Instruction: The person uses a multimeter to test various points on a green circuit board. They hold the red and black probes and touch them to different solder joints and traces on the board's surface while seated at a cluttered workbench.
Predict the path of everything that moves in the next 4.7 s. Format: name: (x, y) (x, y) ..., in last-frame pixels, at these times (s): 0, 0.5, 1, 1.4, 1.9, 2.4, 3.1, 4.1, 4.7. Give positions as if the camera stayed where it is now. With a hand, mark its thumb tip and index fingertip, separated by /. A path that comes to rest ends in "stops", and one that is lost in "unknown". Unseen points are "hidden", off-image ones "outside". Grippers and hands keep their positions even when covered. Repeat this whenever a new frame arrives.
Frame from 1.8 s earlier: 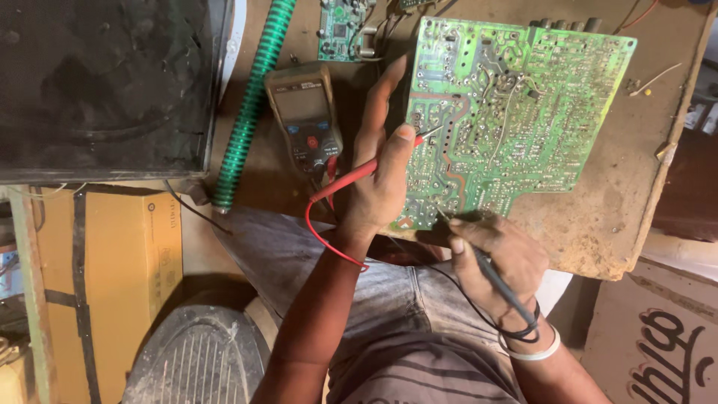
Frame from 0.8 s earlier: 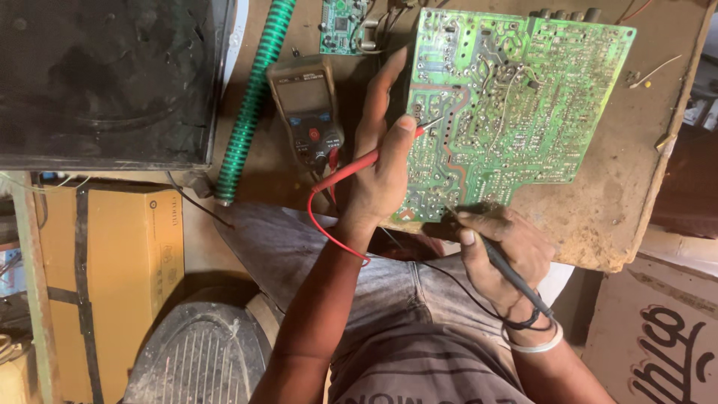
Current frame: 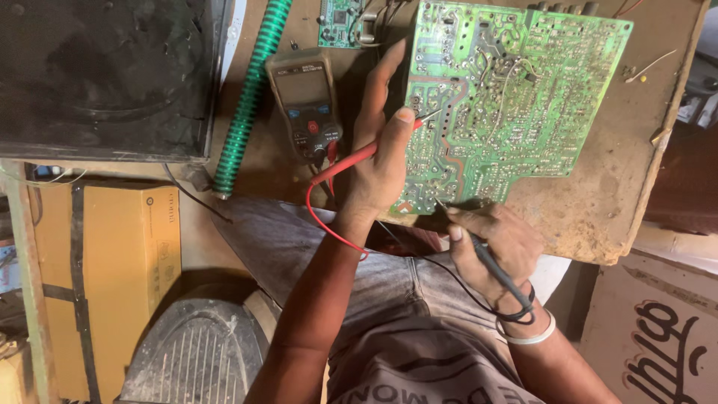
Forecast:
large green circuit board: (504, 109) (505, 109) (505, 100) (509, 98) (504, 101) (459, 117) (487, 117) (492, 103) (494, 100)
red multimeter probe: (367, 151) (369, 154) (368, 147) (374, 144) (371, 148) (344, 162) (354, 157) (364, 146) (362, 145)
black multimeter probe: (488, 258) (501, 256) (531, 260) (544, 253) (550, 252) (537, 247) (551, 251) (536, 248) (527, 247)
left hand: (408, 114)/(400, 55) (412, 112)/(402, 55) (410, 106)/(398, 50) (417, 102)/(405, 46) (413, 106)/(402, 48) (397, 116)/(381, 52) (395, 118)/(382, 62) (401, 104)/(390, 50) (402, 107)/(391, 50)
right hand: (451, 223)/(458, 218) (466, 213)/(469, 206) (492, 226)/(505, 216) (503, 217)/(514, 206) (501, 214)/(509, 205) (502, 226)/(505, 208) (504, 221)/(506, 202) (489, 209)/(496, 195) (483, 209)/(490, 196)

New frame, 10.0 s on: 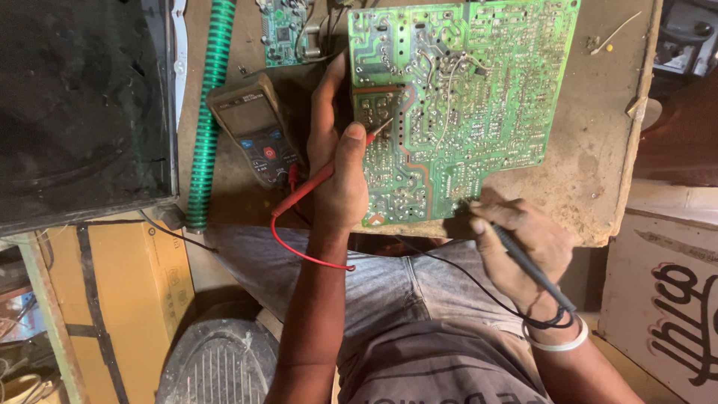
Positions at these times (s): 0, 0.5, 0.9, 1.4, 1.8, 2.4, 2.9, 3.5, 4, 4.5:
black multimeter probe: (522, 258) (523, 259) (523, 256) (518, 251) (545, 228) (550, 212) (534, 246) stops
right hand: (474, 216)/(480, 207) (473, 217)/(481, 207) (473, 215)/(480, 206) (470, 217)/(474, 207) (482, 217)/(477, 205) (483, 204)/(480, 194) (479, 217)/(479, 206) stops

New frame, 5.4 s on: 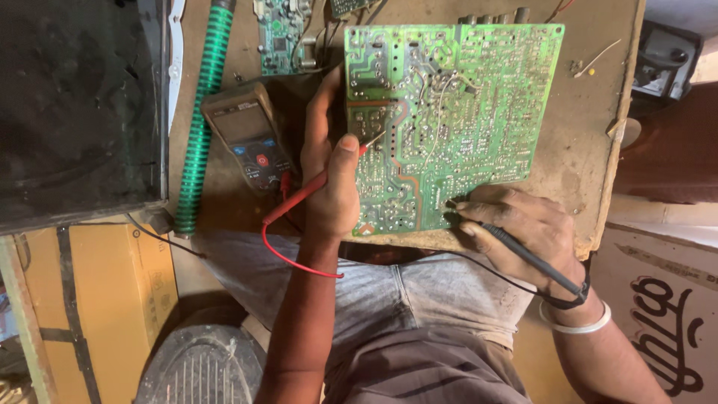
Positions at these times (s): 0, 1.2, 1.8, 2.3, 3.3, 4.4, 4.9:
black multimeter probe: (521, 250) (528, 246) (524, 247) (506, 200) (511, 195) (539, 177) (538, 178)
right hand: (468, 223)/(470, 209) (472, 216)/(471, 203) (470, 225)/(469, 215) (468, 174)/(481, 151) (468, 150)/(471, 142) (482, 138)/(466, 133) (478, 136)/(465, 134)

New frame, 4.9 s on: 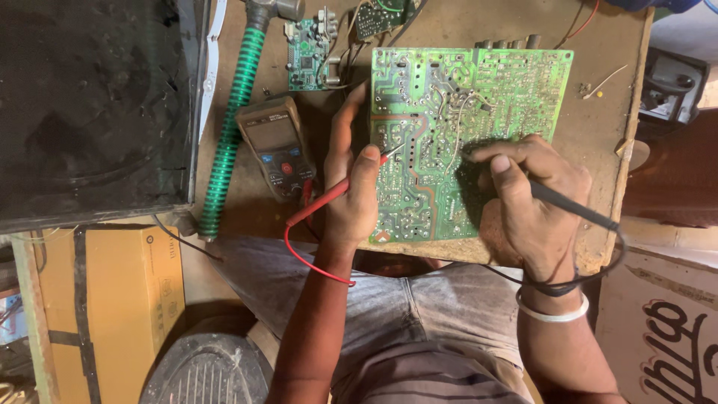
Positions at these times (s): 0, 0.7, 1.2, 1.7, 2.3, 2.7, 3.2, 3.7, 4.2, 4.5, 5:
black multimeter probe: (550, 195) (543, 198) (523, 216) (527, 212) (528, 215) (524, 214) (523, 216) (521, 210) (526, 211) (529, 211) (534, 207)
right hand: (493, 154)/(480, 152) (493, 153)/(484, 152) (477, 174)/(485, 168) (486, 165)/(492, 156) (483, 170)/(491, 160) (481, 168)/(487, 159) (479, 171)/(482, 163) (478, 168)/(483, 157) (483, 167)/(486, 159) (486, 163)/(488, 155) (497, 157)/(496, 154)

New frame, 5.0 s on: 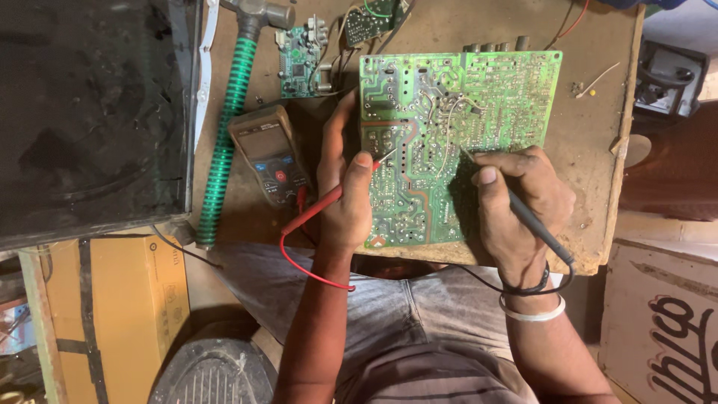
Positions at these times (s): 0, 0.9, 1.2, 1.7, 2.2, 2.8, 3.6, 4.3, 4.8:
large green circuit board: (452, 145) (452, 146) (452, 145) (451, 145) (451, 145) (451, 146) (451, 145) (450, 145) (370, 160)
red multimeter probe: (332, 195) (332, 197) (332, 195) (331, 197) (332, 196) (332, 197) (330, 196) (330, 198) (312, 177)
black multimeter probe: (524, 211) (524, 208) (525, 208) (527, 210) (519, 208) (519, 210) (524, 210) (523, 210) (498, 210)
left hand: (367, 156)/(355, 101) (365, 156)/(352, 102) (364, 157)/(351, 100) (366, 157)/(353, 100) (366, 155)/(354, 101) (366, 155)/(352, 100) (365, 154)/(352, 97) (365, 159)/(351, 104) (316, 165)/(296, 114)
right hand: (486, 162)/(485, 159) (479, 160)/(481, 159) (480, 161)/(482, 161) (483, 162)/(481, 156) (477, 162)/(478, 153) (473, 166)/(472, 163) (483, 159)/(481, 154) (477, 164)/(477, 157) (460, 192)/(462, 175)

